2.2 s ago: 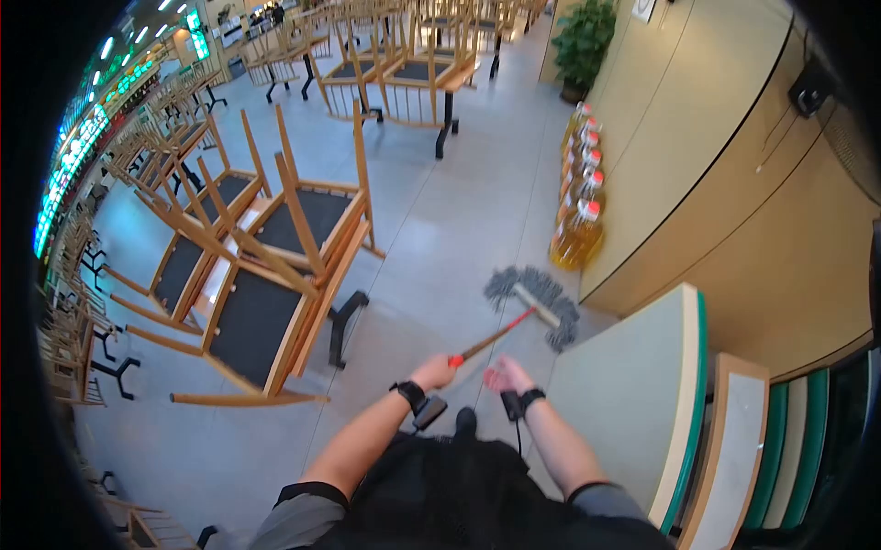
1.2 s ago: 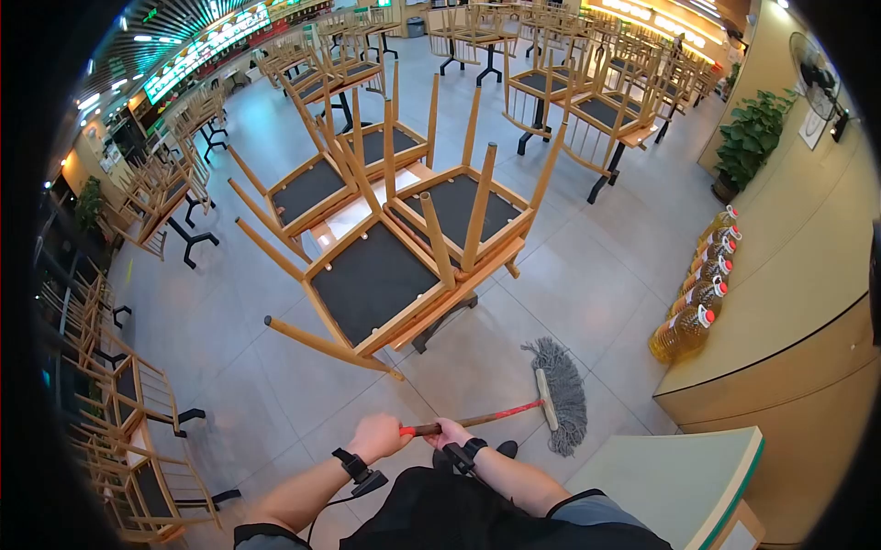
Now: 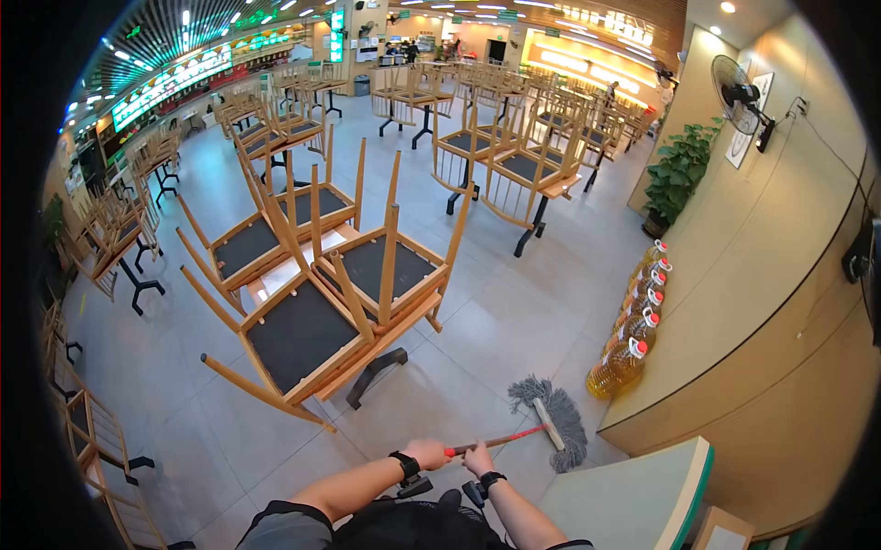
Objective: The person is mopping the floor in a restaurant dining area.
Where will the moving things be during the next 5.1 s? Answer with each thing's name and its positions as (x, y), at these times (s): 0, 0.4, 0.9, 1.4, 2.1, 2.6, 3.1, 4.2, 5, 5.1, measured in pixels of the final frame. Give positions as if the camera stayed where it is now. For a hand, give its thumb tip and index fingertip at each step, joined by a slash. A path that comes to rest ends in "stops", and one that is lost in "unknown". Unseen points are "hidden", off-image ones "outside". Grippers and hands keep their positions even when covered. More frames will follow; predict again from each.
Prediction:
grey string mop with red and wooden handle: (530, 432) (460, 453) (426, 464) (484, 456) (527, 444) (465, 464) (404, 470) (463, 447) (551, 421) (559, 419)
left hand: (448, 458)/(434, 455) (364, 471)/(349, 464) (317, 479)/(307, 478) (380, 467)/(368, 465) (456, 466)/(445, 463) (380, 466)/(365, 461) (329, 464)/(313, 463) (355, 466)/(339, 468) (496, 447)/(482, 447) (511, 454)/(498, 450)
right hand: (463, 451)/(467, 440) (378, 471)/(386, 464) (339, 483)/(345, 478) (394, 471)/(395, 465) (463, 459)/(467, 455) (376, 467)/(384, 461) (330, 469)/(337, 467) (353, 477)/(358, 475) (489, 448)/(493, 444) (502, 452)/(508, 446)

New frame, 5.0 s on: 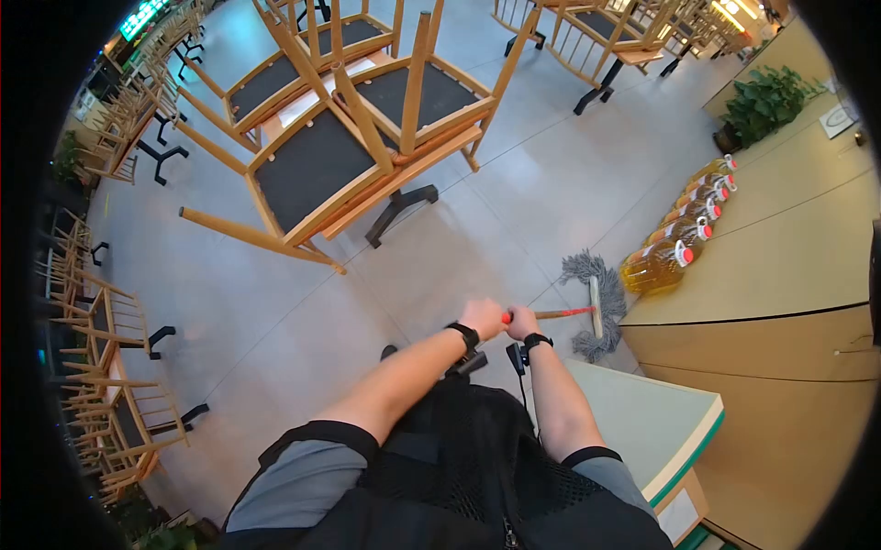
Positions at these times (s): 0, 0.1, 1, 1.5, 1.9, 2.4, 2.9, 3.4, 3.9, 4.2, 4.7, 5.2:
grey string mop with red and wooden handle: (575, 312) (585, 312) (436, 332) (450, 336) (504, 327) (541, 318) (517, 336) (381, 390) (343, 390) (363, 324) (373, 281) (342, 368)
left hand: (507, 326)/(491, 321) (521, 338)/(509, 329) (310, 335)/(294, 324) (322, 361)/(304, 355) (374, 363)/(356, 357) (438, 355)/(419, 350) (414, 372)/(392, 365) (287, 450)/(276, 446) (312, 499)/(311, 501) (339, 445)/(340, 448) (327, 386)/(323, 405) (299, 476)/(294, 479)
right hand: (500, 322)/(506, 319) (514, 330)/(521, 324) (360, 334)/(370, 326) (379, 347)/(380, 339) (426, 345)/(423, 338) (472, 338)/(473, 330) (465, 330)/(454, 337) (341, 386)/(342, 396) (329, 435)/(341, 440) (358, 377)/(365, 385) (366, 334)/(361, 314) (320, 447)/(322, 435)

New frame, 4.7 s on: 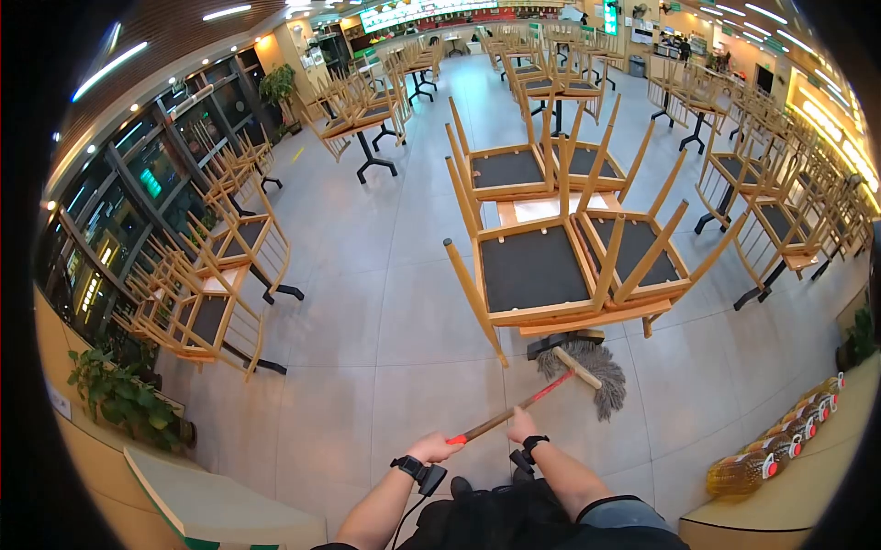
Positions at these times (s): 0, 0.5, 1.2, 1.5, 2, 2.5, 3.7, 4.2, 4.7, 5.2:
grey string mop with red and wooden handle: (548, 389) (486, 439) (515, 415) (543, 396) (498, 434) (478, 449) (662, 408) (712, 369) (724, 344) (761, 336)
left hand: (464, 445)/(446, 456) (383, 494)/(369, 492) (426, 482)/(415, 481) (470, 461)/(456, 462) (381, 487)/(386, 479) (349, 477)/(356, 472) (569, 421)/(561, 416) (641, 369)/(633, 364) (686, 364)/(678, 358) (720, 342)/(714, 337)
right hand: (510, 425)/(513, 408) (409, 484)/(416, 476) (453, 468)/(454, 463) (492, 442)/(493, 436) (424, 474)/(428, 463) (405, 474)/(406, 466) (592, 423)/(595, 408) (642, 396)/(656, 379) (665, 369)/(684, 353) (716, 352)/(729, 338)

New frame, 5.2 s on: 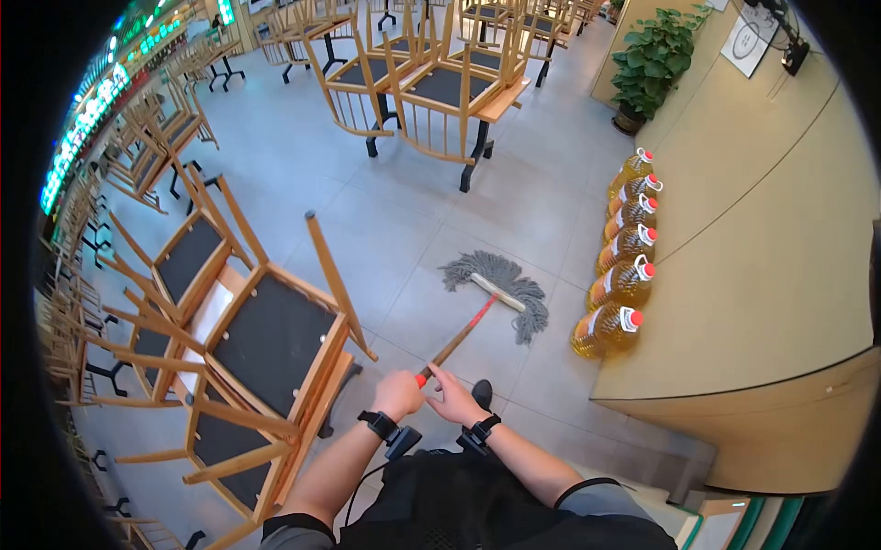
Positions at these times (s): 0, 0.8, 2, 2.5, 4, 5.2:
grey string mop with red and wooden handle: (479, 315) (544, 232) (550, 141) (574, 121) (578, 158) (606, 149)
left hand: (418, 397)/(409, 393) (482, 286)/(470, 289) (527, 154)/(513, 161) (549, 122)/(557, 132) (540, 204)/(547, 211) (599, 197)/(605, 203)
right hand: (428, 400)/(432, 363) (493, 287)/(491, 270) (527, 167)/(518, 165) (565, 133)/(546, 138) (579, 182)/(573, 196) (622, 183)/(621, 187)

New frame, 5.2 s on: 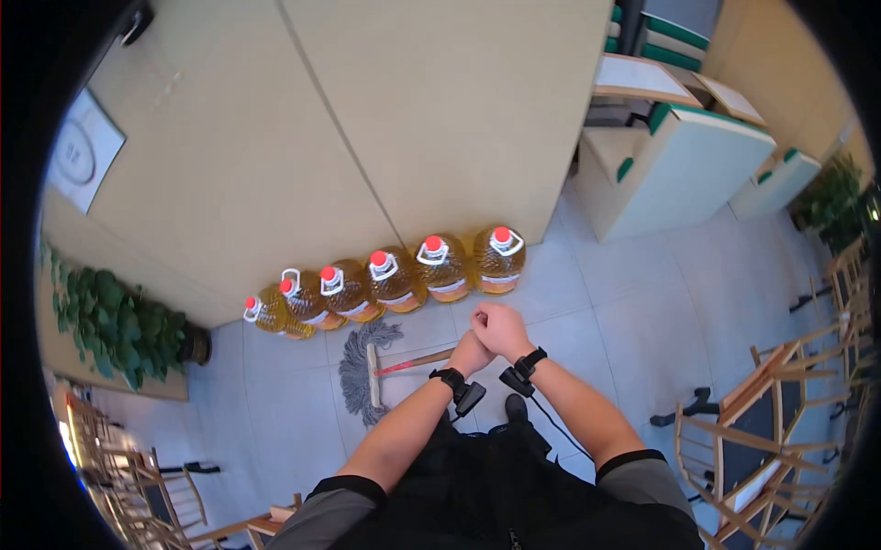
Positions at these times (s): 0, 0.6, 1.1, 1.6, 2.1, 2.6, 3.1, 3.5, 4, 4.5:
grey string mop with red and wooden handle: (399, 367) (308, 390) (342, 401) (402, 399) (410, 392) (383, 391) (338, 401) (309, 405) (303, 404) (336, 409)
left hand: (499, 344)/(498, 332) (382, 388)/(383, 387) (458, 396)/(451, 388) (514, 395)/(508, 390) (522, 384)/(515, 379) (484, 379)/(476, 377) (428, 384)/(422, 385) (390, 388)/(386, 386) (382, 403)/(379, 399) (442, 400)/(430, 396)
right hand: (476, 320)/(479, 320) (373, 386)/(386, 380) (464, 384)/(465, 382) (532, 381)/(546, 380) (533, 364)/(551, 363) (485, 361)/(501, 360) (420, 376)/(435, 374) (375, 386)/(390, 382) (372, 404)/(383, 395) (430, 401)/(438, 390)

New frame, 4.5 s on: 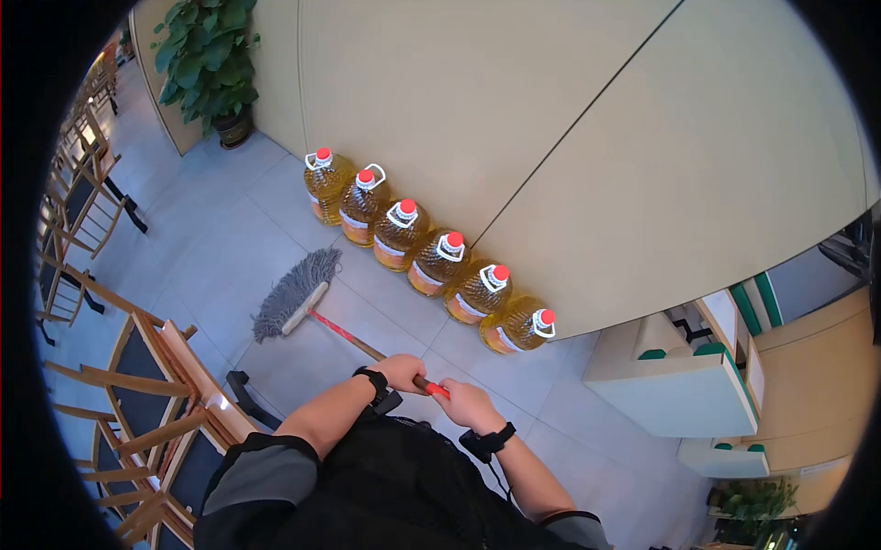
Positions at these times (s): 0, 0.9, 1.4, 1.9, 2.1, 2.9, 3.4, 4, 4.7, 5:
grey string mop with red and wooden handle: (335, 327) (353, 349) (351, 350) (353, 349) (353, 348) (352, 346) (316, 313) (252, 267) (338, 348) (343, 347)
left hand: (427, 397)/(416, 385) (430, 405)/(426, 397) (428, 408)/(423, 401) (429, 406)/(424, 398) (429, 406)/(425, 399) (430, 413)/(429, 407) (409, 390)/(403, 383) (331, 339)/(324, 306) (440, 412)/(433, 403) (430, 411)/(430, 405)
right hand: (436, 397)/(443, 391) (442, 401)/(453, 404) (438, 408)/(450, 405) (440, 407)/(449, 404) (440, 408)/(447, 406) (446, 414)/(452, 409) (418, 391)/(422, 387) (323, 320)/(330, 316) (461, 420)/(464, 407) (456, 419)/(461, 412)

